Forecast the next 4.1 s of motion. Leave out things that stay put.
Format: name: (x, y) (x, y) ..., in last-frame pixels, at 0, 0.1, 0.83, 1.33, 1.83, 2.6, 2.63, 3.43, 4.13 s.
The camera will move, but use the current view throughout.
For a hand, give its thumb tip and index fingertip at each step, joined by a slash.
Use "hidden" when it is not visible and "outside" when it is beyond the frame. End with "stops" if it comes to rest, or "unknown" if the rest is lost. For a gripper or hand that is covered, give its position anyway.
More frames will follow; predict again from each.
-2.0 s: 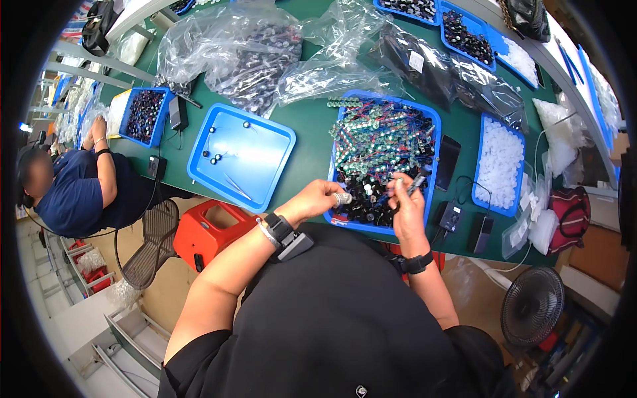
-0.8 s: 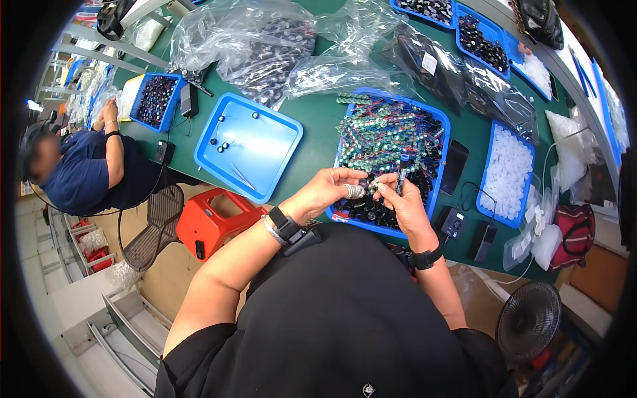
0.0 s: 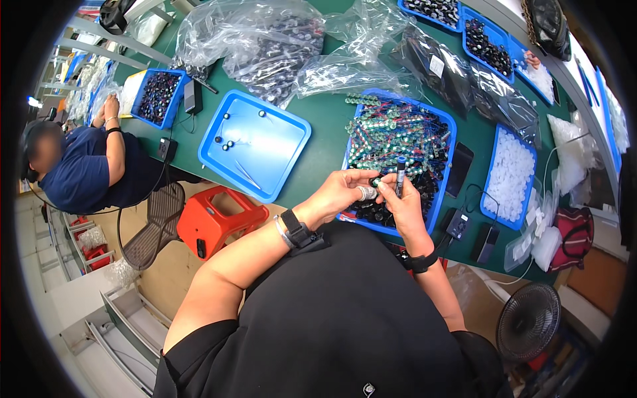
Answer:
black marker pen: (400, 179) (398, 178) (392, 175) (395, 169) (396, 166) (378, 169) (379, 170) (412, 191) (405, 195)
small round black cap: (374, 182) (373, 182) (370, 178) (373, 173) (375, 172) (325, 173) (325, 173) (236, 138) (251, 109)
left hand: (370, 191)/(376, 174) (369, 190)/(375, 173) (369, 185)/(371, 170) (370, 181)/(372, 165) (369, 178)/(373, 162) (325, 168)/(326, 165) (324, 170)/(326, 168) (242, 139)/(236, 132) (352, 193)/(355, 182)
right hand: (381, 184)/(381, 182) (380, 184)/(381, 182) (376, 181)/(377, 182) (378, 176)/(380, 178) (377, 175)/(380, 173) (362, 181)/(361, 182) (364, 182)/(362, 183) (401, 190)/(398, 186) (393, 198)/(391, 193)

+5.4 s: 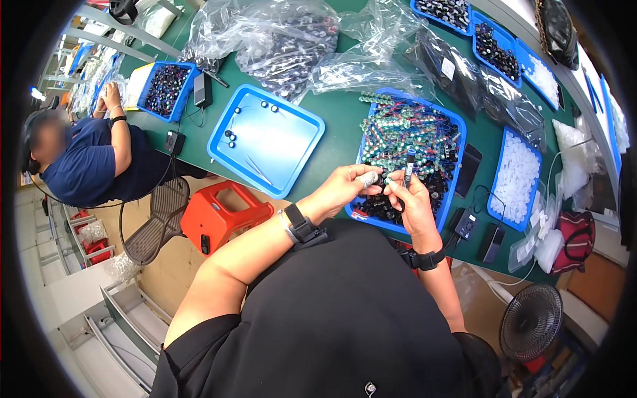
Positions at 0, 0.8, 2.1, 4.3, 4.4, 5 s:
black marker pen: (408, 175) (400, 171) (360, 186) (419, 185) (419, 184) (402, 180)
small round black cap: (380, 180) (381, 180) (337, 181) (236, 116) stops
left hand: (374, 177)/(379, 173) (375, 188)/(383, 171) (338, 179)/(339, 178) (380, 189)/(388, 177) (381, 189)/(389, 176) (383, 193)/(388, 178)
right hand: (393, 182)/(392, 177) (385, 182)/(387, 172) (365, 196)/(363, 190) (405, 188)/(402, 183) (405, 187)/(402, 183) (392, 189)/(393, 184)

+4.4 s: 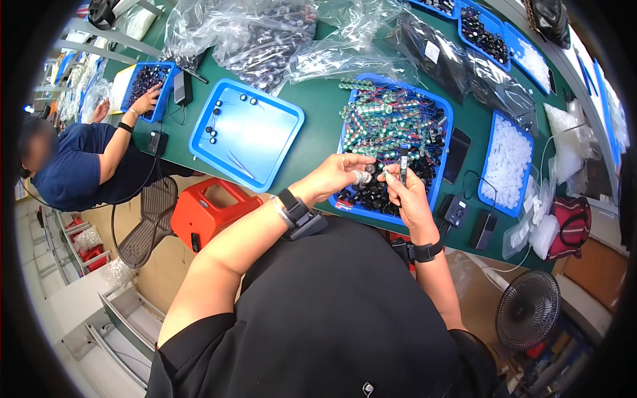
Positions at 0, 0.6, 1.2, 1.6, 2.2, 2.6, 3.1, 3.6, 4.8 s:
black marker pen: (404, 171) (386, 167) (390, 160) (381, 158) (356, 160) (358, 157) (334, 147) (342, 140) (324, 172)
small round black cap: (370, 169) (371, 174) (369, 169) (355, 165) (339, 159) (331, 168) (319, 162) (321, 157) (316, 165)
left hand: (364, 177)/(373, 163) (366, 182)/(372, 166) (361, 170)/(364, 159) (352, 160)/(354, 159) (338, 159)/(341, 158) (325, 165)/(332, 163) (314, 165)/(315, 152) (316, 155)/(322, 152) (312, 167)/(316, 156)
right hand: (389, 175)/(386, 170) (375, 177)/(376, 172) (374, 171)/(371, 171) (362, 167)/(358, 164) (344, 165)/(343, 164) (338, 169)/(335, 168) (323, 159)/(321, 163) (325, 151)/(323, 154) (325, 174)/(327, 187)

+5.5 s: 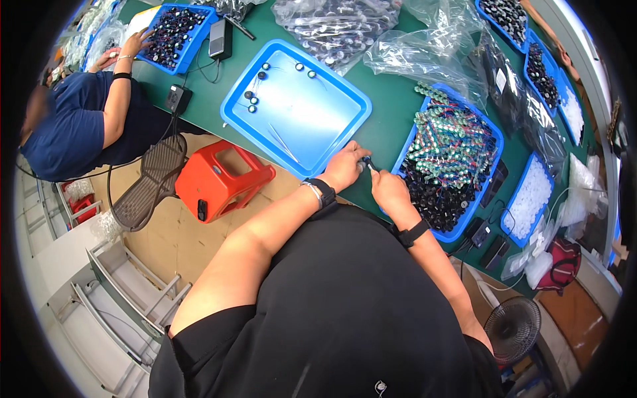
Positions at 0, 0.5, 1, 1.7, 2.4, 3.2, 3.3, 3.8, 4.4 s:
black marker pen: (372, 168) (364, 168) (406, 166) (418, 172) (431, 179) (439, 177) (442, 176) (438, 175) (435, 173)
small round black cap: (365, 160) (364, 162) (375, 159) (397, 173) (394, 167) (320, 97) (301, 69) stops
left hand: (360, 167)/(370, 153) (360, 164)/(369, 155) (373, 170)/(378, 155) (398, 190)/(405, 176) (398, 187)/(401, 168) (330, 125)/(313, 104) (346, 134)/(338, 113) (251, 68)/(241, 52) (65, 60)/(62, 64)
right hand: (375, 172)/(380, 184) (372, 176)/(374, 175) (397, 170)/(396, 180) (408, 184)/(409, 186) (424, 183)/(414, 175) (431, 176)/(423, 172) (430, 174)/(424, 167) (426, 174)/(425, 168) (423, 173)/(422, 167)

